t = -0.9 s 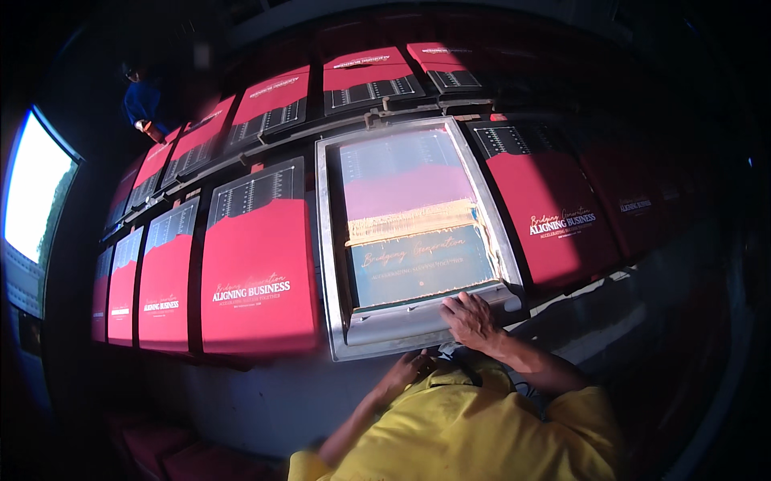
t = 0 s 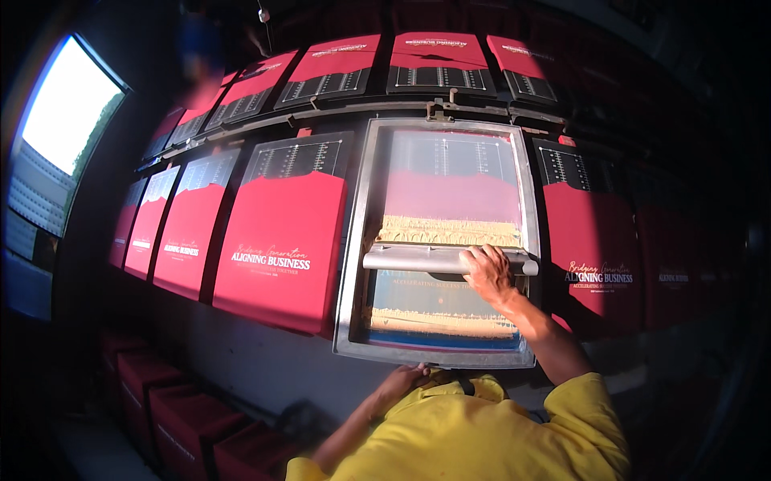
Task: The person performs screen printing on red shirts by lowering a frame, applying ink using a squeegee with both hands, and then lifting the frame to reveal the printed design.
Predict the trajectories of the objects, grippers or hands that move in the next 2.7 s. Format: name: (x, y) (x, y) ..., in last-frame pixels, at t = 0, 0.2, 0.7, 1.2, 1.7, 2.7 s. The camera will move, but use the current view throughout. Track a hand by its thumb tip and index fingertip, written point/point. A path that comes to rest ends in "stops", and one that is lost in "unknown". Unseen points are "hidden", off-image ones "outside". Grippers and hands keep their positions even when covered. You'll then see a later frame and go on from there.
metal-handled squeegee: (449, 261) (453, 241) (454, 246) (446, 325) (442, 321) (446, 249)
left hand: (425, 363)/(428, 376) (425, 363)/(428, 374) (425, 361)/(426, 371) (411, 367)/(410, 357) (378, 317)/(384, 313) (378, 246)/(387, 242)
right hand: (468, 274)/(465, 255) (472, 257)/(469, 240) (473, 255)/(475, 240) (465, 336)/(466, 324) (506, 333)/(505, 328) (504, 260)/(506, 250)

